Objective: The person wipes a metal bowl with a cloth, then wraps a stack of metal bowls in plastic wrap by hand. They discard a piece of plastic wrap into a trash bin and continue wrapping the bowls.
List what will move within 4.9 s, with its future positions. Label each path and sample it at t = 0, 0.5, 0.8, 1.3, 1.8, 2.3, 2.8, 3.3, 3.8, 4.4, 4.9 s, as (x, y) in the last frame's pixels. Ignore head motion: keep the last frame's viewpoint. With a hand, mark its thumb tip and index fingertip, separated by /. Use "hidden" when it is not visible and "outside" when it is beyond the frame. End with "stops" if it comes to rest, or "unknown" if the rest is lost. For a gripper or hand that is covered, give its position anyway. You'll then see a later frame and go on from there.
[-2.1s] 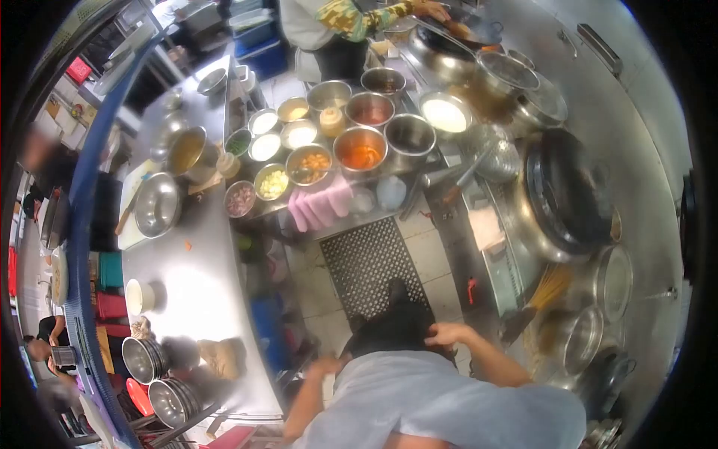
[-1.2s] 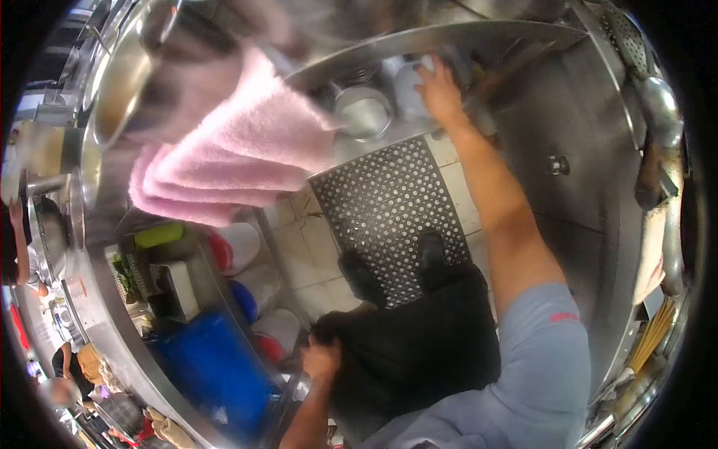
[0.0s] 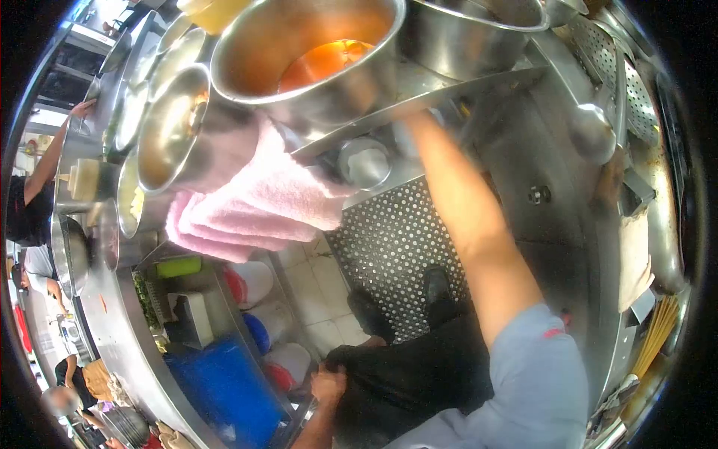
round bowl with white contents: hidden hidden hidden hidden (285, 215) (293, 230) (268, 264) (281, 221) (294, 225) hidden hidden
left hand: (342, 368)/(323, 364) (341, 367)/(322, 365) (355, 308)/(338, 295) (362, 213)/(362, 210) (298, 229)/(307, 228) (296, 248)/(296, 246) (275, 289)/(269, 286) (278, 232)/(287, 232) (303, 241)/(298, 236) (289, 233)/(291, 230) (305, 180)/(306, 178)
right hand: (389, 71)/(392, 65) (389, 79)/(397, 70) (397, 90)/(404, 79) (397, 103)/(401, 90) (409, 96)/(411, 84) (419, 101)/(423, 84) (322, 213)/(323, 208) (364, 155)/(365, 150) (416, 132)/(420, 120) (385, 109)/(390, 95) (387, 93)/(393, 79)

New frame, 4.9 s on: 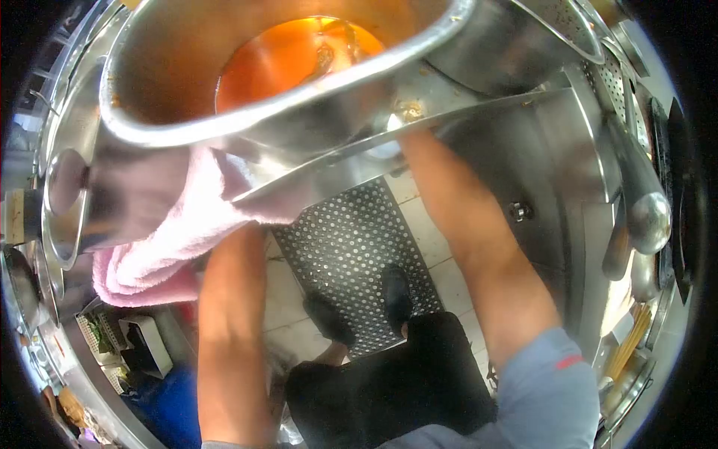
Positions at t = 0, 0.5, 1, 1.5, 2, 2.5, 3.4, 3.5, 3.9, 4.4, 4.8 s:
stack of metal bowls in plastic wrap: (325, 193) (325, 193) (325, 193) (325, 193) hidden hidden hidden hidden (346, 208) (378, 418) hidden
round bowl with white contents: hidden hidden (211, 289) (227, 231) (228, 230) (236, 272) hidden hidden hidden hidden hidden
left hand: (252, 185)/(254, 182) (253, 240)/(252, 237) (219, 311)/(219, 304) (223, 251)/(226, 244) (220, 255)/(207, 247) (226, 311)/(194, 288) (385, 387)/(386, 384) (380, 385)/(381, 383) (385, 405)/(386, 398) unknown
right hand: (353, 86)/(361, 69) (423, 98)/(429, 78) (300, 231)/(300, 211) (268, 194)/(262, 207) (254, 231)/(254, 221) (280, 252)/(281, 242) (329, 158)/(335, 143) (329, 154)/(335, 140) (367, 247)/(377, 242) (476, 430)/(458, 423) outside

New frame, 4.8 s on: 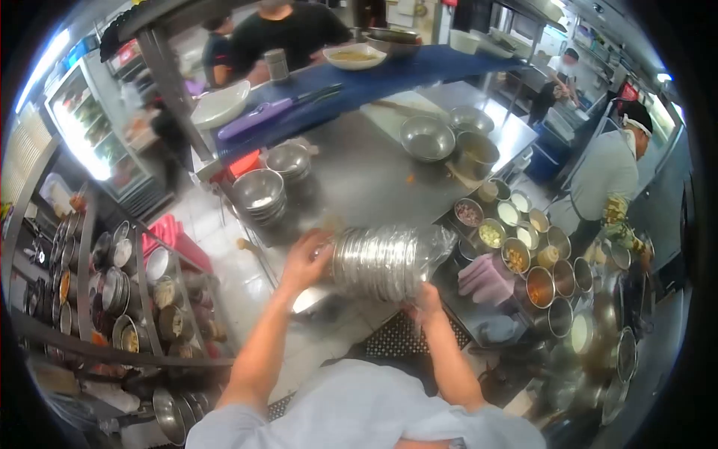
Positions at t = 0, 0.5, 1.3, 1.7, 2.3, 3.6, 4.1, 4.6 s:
stack of metal bowls in plastic wrap: (379, 263) (392, 200) (379, 188) (389, 184) (389, 181) (356, 209) stops
left hand: (332, 248)/(329, 233) (361, 198)/(352, 184) (355, 160)/(350, 157) (355, 191)/(336, 169) (403, 197)/(366, 173) (352, 246)/(346, 250) (358, 237)/(352, 248) (352, 240)/(353, 244)
right hand: (418, 281)/(406, 278) (413, 201)/(420, 212) (417, 170)/(414, 169) (379, 206)/(384, 196) (365, 202)/(369, 201) (394, 210)/(396, 212) stops

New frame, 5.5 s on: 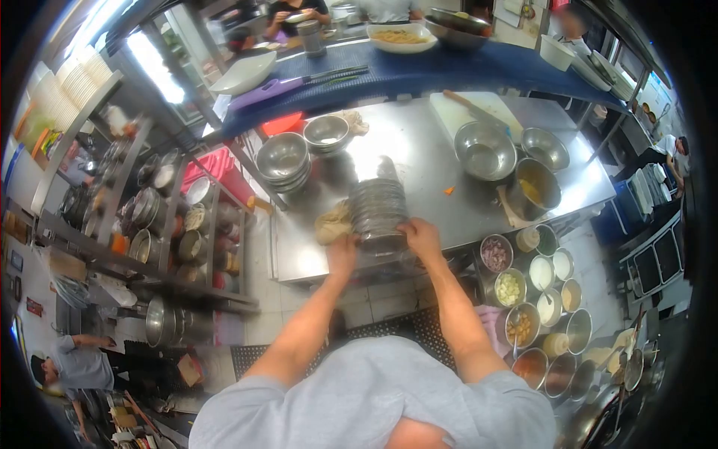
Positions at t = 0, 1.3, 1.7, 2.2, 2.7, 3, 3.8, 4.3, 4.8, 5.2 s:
stack of metal bowls in plastic wrap: (377, 205) (392, 203) (392, 201) (395, 200) (398, 200) (397, 199) (401, 192) (406, 195) (400, 196) (393, 202)
deep empty metal bowl: hidden hidden hidden hidden hidden hidden (402, 242) (406, 253) (443, 297) (453, 275)
piece of clear plastic wrap: hidden hidden hidden hidden hidden hidden (401, 276) (401, 286) (424, 323) (423, 287)
left hand: (354, 236)/(352, 240) (369, 234)/(367, 237) (376, 234)/(369, 243) (375, 231)/(369, 241) (378, 230)/(372, 240) (378, 230)/(372, 239) (379, 230)/(374, 235) (425, 215)/(426, 200) (405, 206)/(406, 190) (384, 221)/(379, 201)
right hand: (402, 225)/(409, 229) (409, 228)/(413, 225) (410, 223)/(420, 224) (411, 220)/(419, 224) (417, 219)/(422, 223) (416, 220)/(420, 223) (417, 236)/(427, 228) (433, 275)/(439, 246) (471, 306)/(477, 289) (478, 281)/(481, 281)

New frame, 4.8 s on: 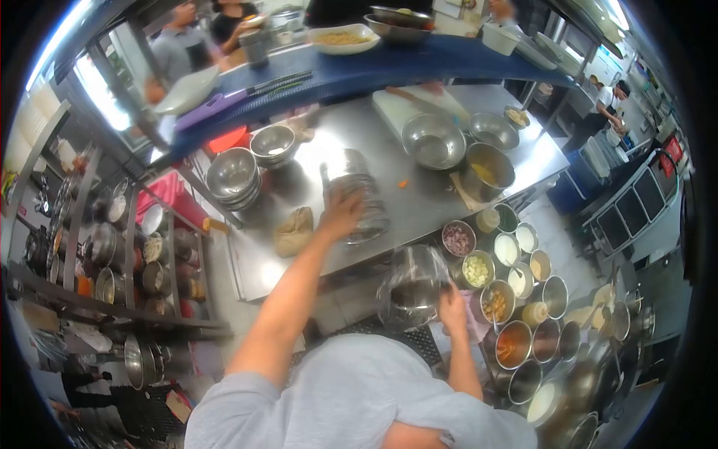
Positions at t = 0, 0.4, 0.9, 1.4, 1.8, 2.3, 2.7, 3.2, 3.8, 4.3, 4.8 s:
stack of metal bowls in plastic wrap: (355, 198) (349, 204) (342, 199) (329, 180) (330, 181) (330, 181) (330, 181) (330, 181) (330, 181) (330, 181) (338, 177)
deep empty metal bowl: (414, 290) (419, 267) (412, 275) (406, 255) (373, 244) (375, 247) (343, 275) (301, 308) (242, 237) stops
piece of clear plastic wrap: (399, 318) (392, 283) (388, 300) (385, 281) (386, 277) (397, 270) (387, 277) (365, 326) (366, 329) hidden hidden
left hand: (361, 206)/(360, 190) (343, 224)/(334, 205) (323, 205)/(328, 183) (298, 169)/(295, 166) (340, 245)/(337, 240) (355, 243)/(346, 233) (345, 275)/(348, 272) (283, 301)/(280, 294) (239, 262)/(239, 263) (298, 168)/(291, 172) (309, 174)/(302, 168)
right hand: (443, 293)/(445, 276) (446, 268)/(448, 268) (439, 268)/(444, 271) (435, 242)/(438, 248) (404, 221)/(403, 228) (410, 240)/(408, 241) (403, 263)/(391, 264) (373, 330)/(373, 332) (368, 324)/(365, 321) (351, 157)/(365, 160) (367, 166)/(376, 162)

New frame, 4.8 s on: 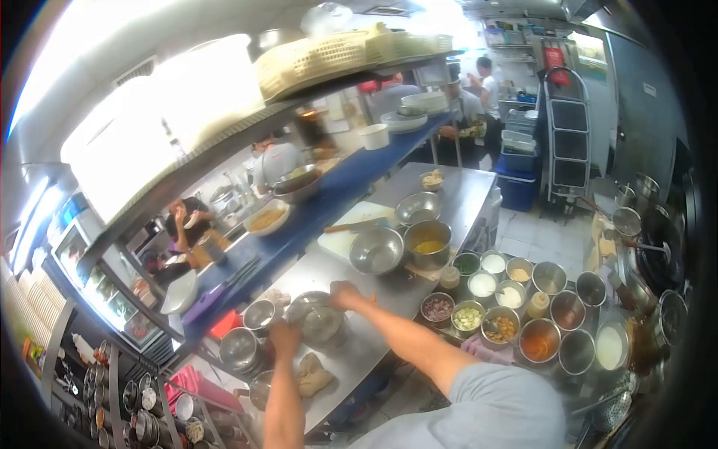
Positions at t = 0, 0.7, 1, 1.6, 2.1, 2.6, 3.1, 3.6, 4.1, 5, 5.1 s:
stack of metal bowls in plastic wrap: (315, 319) (336, 338) (339, 338) (342, 336) (342, 336) (339, 338) (339, 336) (341, 333) (342, 325) (351, 331) (350, 331)
left hand: (292, 326)/(286, 324) (326, 370)/(330, 372) (330, 369)/(332, 375) (331, 365)/(332, 371) (330, 363)/(331, 370) (334, 370)/(339, 375) (330, 367)/(334, 372) (335, 365)/(336, 366) (344, 309)/(322, 304) stops
right hand: (329, 301)/(335, 295) (365, 336)/(370, 339) (363, 337)/(374, 338) (369, 335)/(379, 337) (370, 335)/(378, 337) (359, 339)/(364, 337) (358, 337)/(363, 338) (364, 333)/(369, 329) (356, 333)/(353, 333) (359, 350)/(361, 356) (361, 351)/(363, 356)

